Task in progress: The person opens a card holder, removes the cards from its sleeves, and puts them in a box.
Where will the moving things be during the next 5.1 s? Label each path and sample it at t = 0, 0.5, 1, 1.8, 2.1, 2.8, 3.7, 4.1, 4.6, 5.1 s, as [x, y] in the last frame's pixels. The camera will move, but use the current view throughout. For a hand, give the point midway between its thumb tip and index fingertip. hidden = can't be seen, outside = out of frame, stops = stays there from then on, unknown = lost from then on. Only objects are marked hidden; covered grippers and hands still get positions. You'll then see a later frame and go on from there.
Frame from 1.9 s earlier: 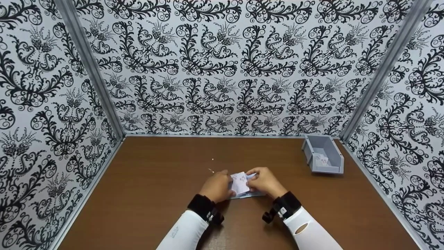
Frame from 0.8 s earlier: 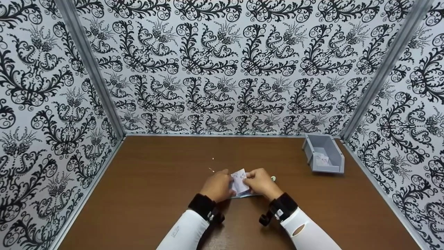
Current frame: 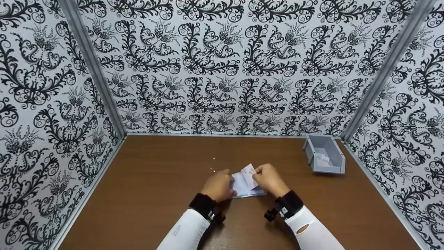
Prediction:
white printed card: [250, 176] [263, 162] [284, 150] [323, 143] [328, 147] [321, 156] [323, 160] stops
right hand: [256, 178] [270, 163] [290, 151] [328, 144] [333, 151] [327, 161] [326, 154] [296, 150] [264, 165] [257, 171]

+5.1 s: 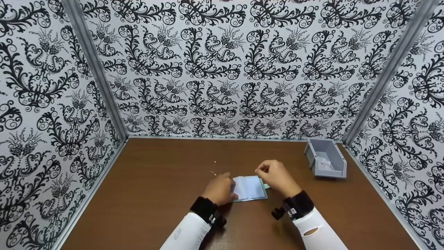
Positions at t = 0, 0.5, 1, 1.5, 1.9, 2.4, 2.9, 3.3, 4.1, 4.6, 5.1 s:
right hand: [258, 175] [251, 185] [255, 191] [254, 191] [249, 190] [245, 197] [249, 195] [255, 193] [266, 192] [268, 192] [248, 191]

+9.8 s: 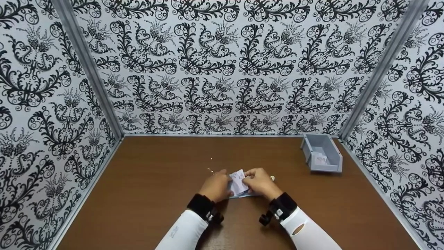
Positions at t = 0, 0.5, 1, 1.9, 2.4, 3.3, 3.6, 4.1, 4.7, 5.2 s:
white printed card: [239, 181] [240, 181] [252, 172] [291, 147] [318, 143] [319, 154] [319, 156] stops
right hand: [244, 182] [245, 183] [257, 174] [297, 148] [322, 145] [326, 162] [325, 161] [326, 157] [279, 157] [252, 177]

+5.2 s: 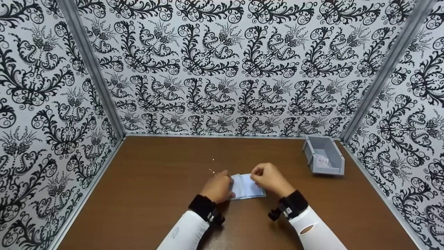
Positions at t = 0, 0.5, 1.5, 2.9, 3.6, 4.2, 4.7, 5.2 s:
right hand: [253, 179] [252, 189] [251, 189] [247, 193] [257, 191] [262, 191] [263, 193] [249, 187]

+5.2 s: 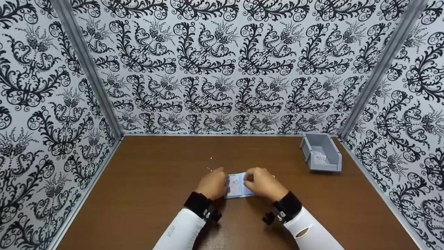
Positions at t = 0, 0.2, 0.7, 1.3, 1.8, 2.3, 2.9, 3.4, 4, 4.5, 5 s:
white printed card: [234, 185] [234, 185] [236, 185] [238, 184] [238, 184] [242, 185] [239, 183] [240, 183] [250, 179] [263, 165] [293, 145]
right hand: [247, 185] [244, 185] [246, 186] [245, 185] [245, 185] [249, 185] [246, 183] [245, 186] [255, 182] [268, 167] [298, 147]

